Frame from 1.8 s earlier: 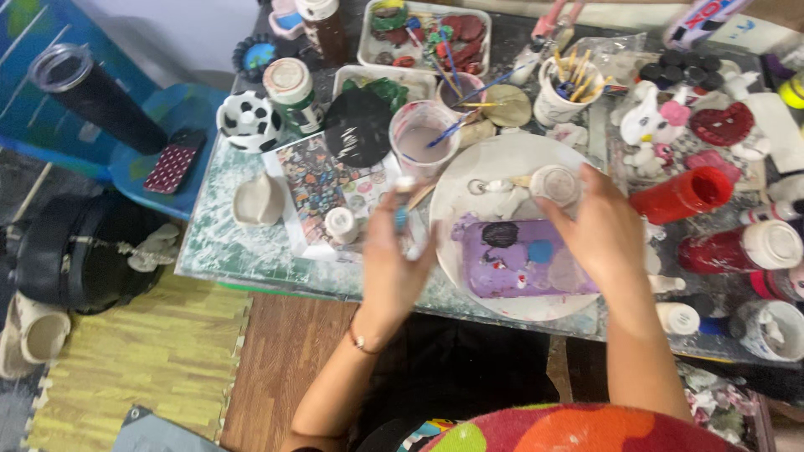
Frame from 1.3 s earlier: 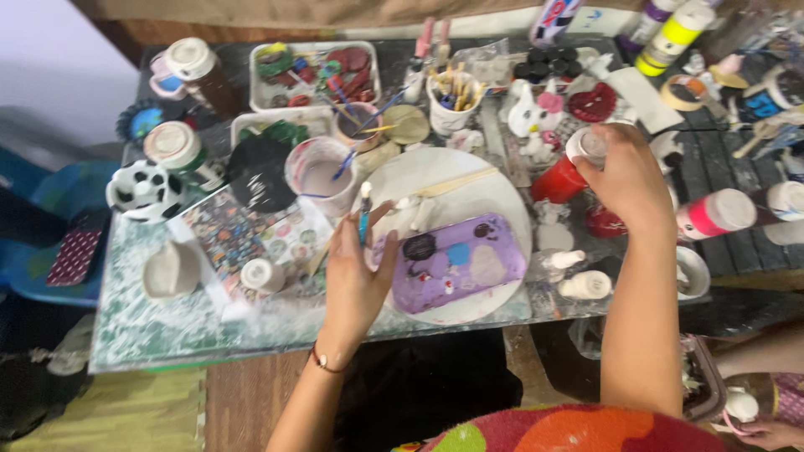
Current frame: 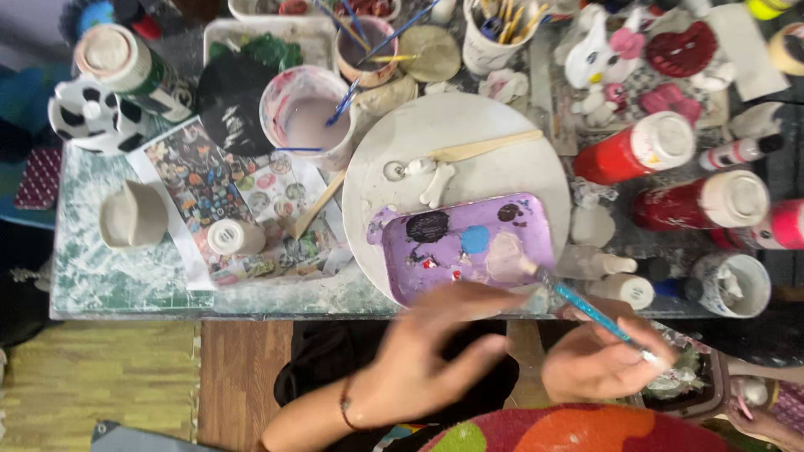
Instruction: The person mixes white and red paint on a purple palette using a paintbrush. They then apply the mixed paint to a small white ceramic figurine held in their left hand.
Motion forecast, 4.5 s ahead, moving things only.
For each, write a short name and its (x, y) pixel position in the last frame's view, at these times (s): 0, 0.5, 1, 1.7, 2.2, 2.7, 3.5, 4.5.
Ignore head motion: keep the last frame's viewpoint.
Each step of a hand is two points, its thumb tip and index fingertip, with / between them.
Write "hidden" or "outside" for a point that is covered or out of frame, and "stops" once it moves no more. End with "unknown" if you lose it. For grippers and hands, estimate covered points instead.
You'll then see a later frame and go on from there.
teal glitter-handled brush tool: (593, 314) (535, 309) (535, 288) (573, 331) (564, 355) (566, 348) (540, 330) (555, 356)
left hand: (499, 356)/(508, 301) (448, 315)/(393, 240) (456, 318)/(395, 243) (458, 316)/(401, 240) stops
right hand: (639, 335)/(640, 310) (560, 313)/(571, 301) (554, 269)/(569, 258) (612, 335)/(622, 306) (595, 372)/(574, 341) (605, 371)/(569, 344) (568, 351)/(577, 334) (580, 358)/(561, 335)

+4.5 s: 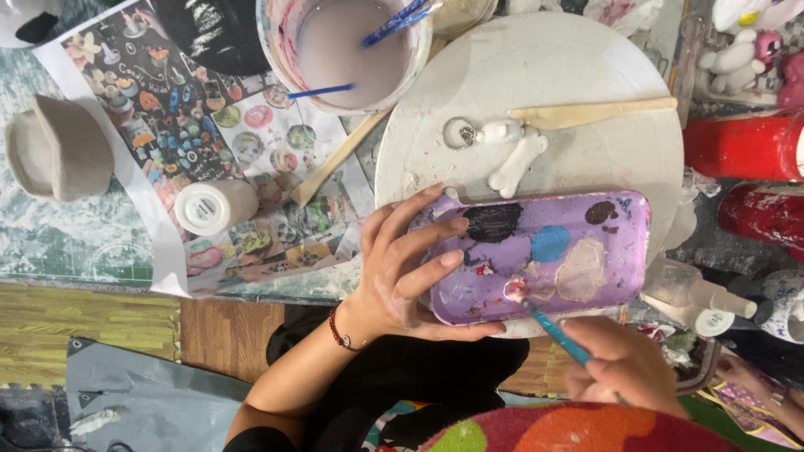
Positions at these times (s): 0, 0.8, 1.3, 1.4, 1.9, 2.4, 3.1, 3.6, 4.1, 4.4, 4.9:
teal glitter-handled brush tool: (568, 344) (608, 336) (599, 342) (596, 349) (605, 351) (610, 343) (600, 325) (590, 347) (597, 343) (590, 346) (600, 343)
right hand: (595, 351)/(576, 322) (606, 357)/(613, 341) (607, 372)/(628, 363) (588, 370)/(586, 337) (614, 360)/(607, 336) (608, 363)/(594, 344) (629, 330)/(649, 317) (563, 355)/(555, 346) (579, 350)/(585, 354) (583, 357)/(595, 359) (588, 352)/(603, 364)

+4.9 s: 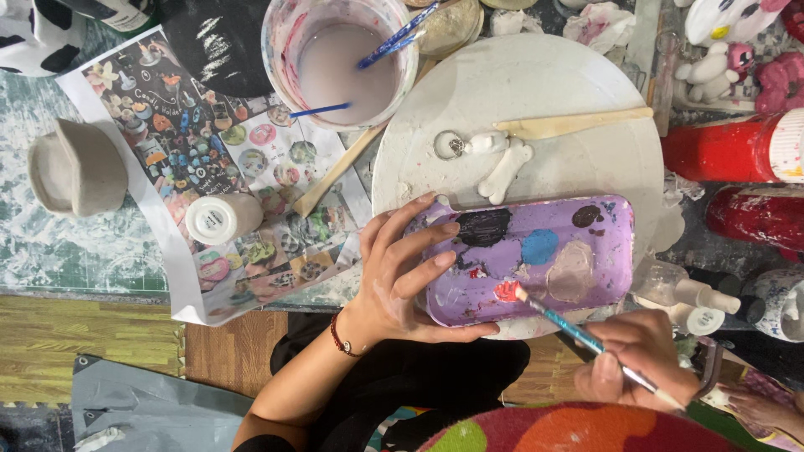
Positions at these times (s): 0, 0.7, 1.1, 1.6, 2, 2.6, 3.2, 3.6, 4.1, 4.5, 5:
teal glitter-handled brush tool: (595, 345) (585, 347) (578, 352) (576, 347) (589, 348) (605, 345) (561, 350) (584, 348) (591, 340) (592, 336) (589, 330)
right hand: (584, 354)/(599, 365) (576, 354)/(581, 356) (569, 348)/(577, 350) (604, 347)/(608, 353) (578, 349)/(589, 354) (567, 347)/(585, 366) (565, 368)/(583, 379) (567, 357)/(578, 354) (602, 351)/(606, 340) (619, 347)/(640, 333) (603, 333)/(611, 319)

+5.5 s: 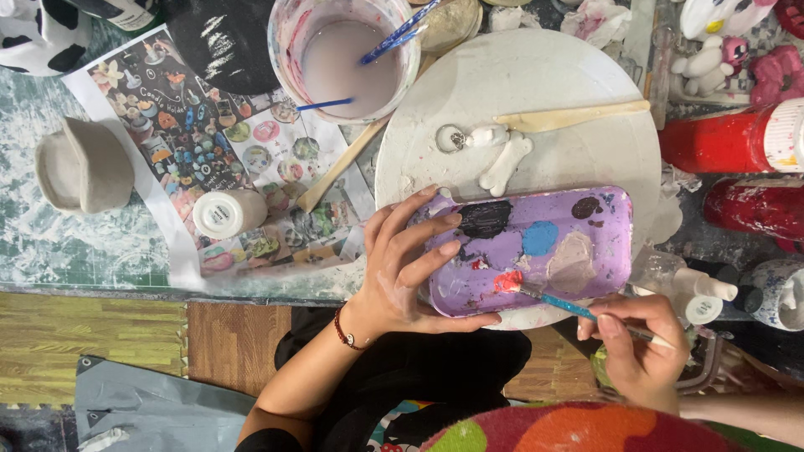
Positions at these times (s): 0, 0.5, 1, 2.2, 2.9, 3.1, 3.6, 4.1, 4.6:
teal glitter-handled brush tool: (588, 315) (601, 330) (569, 304) (403, 236) (406, 229) (411, 226) (412, 221) (411, 213) (416, 220)
thin blue paintbrush: (325, 104) (325, 104) (325, 104) (325, 104) (325, 104) (325, 104) (325, 104) (325, 104) (436, 111)
paint-flecked blue paintbrush: (393, 45) (393, 45) (393, 45) (395, 6) outside outside (639, 69) (388, 53) (352, 57)
left hand: (495, 321)/(454, 243) (494, 319)/(455, 242) (495, 320)/(458, 242) (452, 253)/(433, 235) (451, 250)/(434, 231) (452, 247)/(435, 226) (452, 236)/(435, 219) (449, 231)/(434, 211) (452, 237)/(439, 216)
right hand: (606, 317)/(606, 308) (612, 345)/(619, 325) (570, 302)/(572, 291) outside outside outside outside (409, 40)/(437, 12) (344, 1)/outside

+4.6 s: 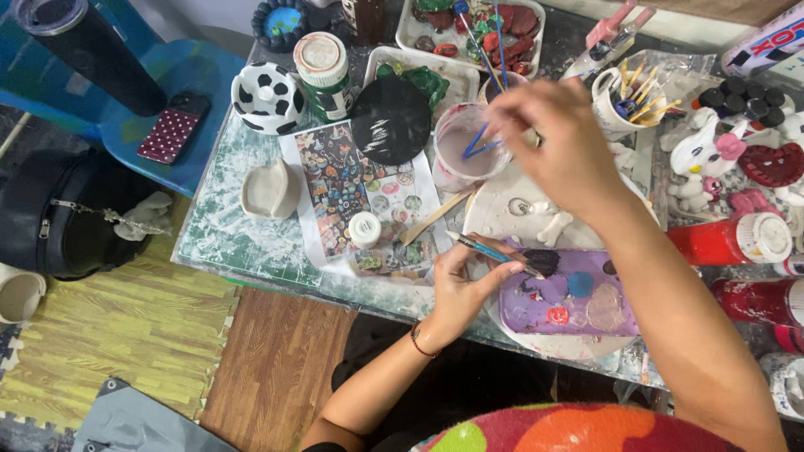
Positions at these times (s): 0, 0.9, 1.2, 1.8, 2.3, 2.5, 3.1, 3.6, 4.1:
teal glitter-handled brush tool: (492, 254) (498, 256) (515, 263) (520, 266) stops
thin blue paintbrush: (519, 180) (642, 203) (675, 401) (652, 413) (589, 399) (588, 392) (590, 401) (644, 409) (638, 394)
paint-flecked blue paintbrush: (484, 148) (490, 167) stops
left hand: (517, 267)/(508, 252) (527, 273)/(516, 254) (543, 290)/(527, 270) (543, 297)/(522, 273) (548, 305)/(526, 276) stops
right hand: (492, 123)/(499, 116) (775, 245)/(726, 231) (773, 432)/(710, 396) (647, 428)/(645, 409) (579, 434)/(616, 407) (603, 411)/(635, 406) (598, 403)/(634, 400) (631, 397)/(635, 384) (639, 375)/(631, 371)

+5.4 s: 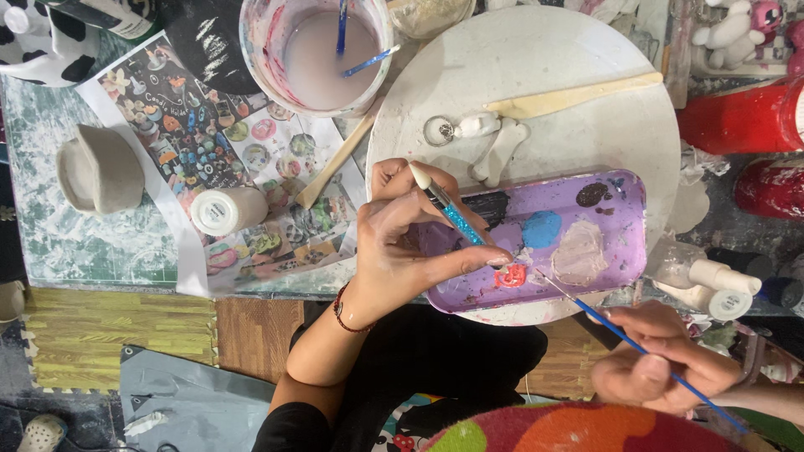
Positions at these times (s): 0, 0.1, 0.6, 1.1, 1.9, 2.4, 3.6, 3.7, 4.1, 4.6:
thin blue paintbrush: (647, 355) (653, 366) (622, 356) (637, 360) (640, 353) (638, 352) (667, 351) (658, 348) (641, 347) (646, 353)
left hand: (500, 269)/(470, 225) (500, 269)/(470, 225) (503, 274)/(476, 228) (501, 272)/(474, 228) (499, 269)/(471, 245) (498, 262)/(451, 250) (490, 273)/(494, 251) (492, 273)/(492, 253) (488, 270)/(484, 252) (490, 271)/(490, 243)
right hand: (674, 371)/(674, 352) (651, 354)/(638, 335) (619, 348)/(623, 343) (613, 352)/(609, 348) (662, 351)/(666, 335) (651, 354)/(642, 341) (666, 327)/(650, 317) (683, 342)/(681, 327) (649, 337)/(655, 323) (626, 343)/(628, 336)

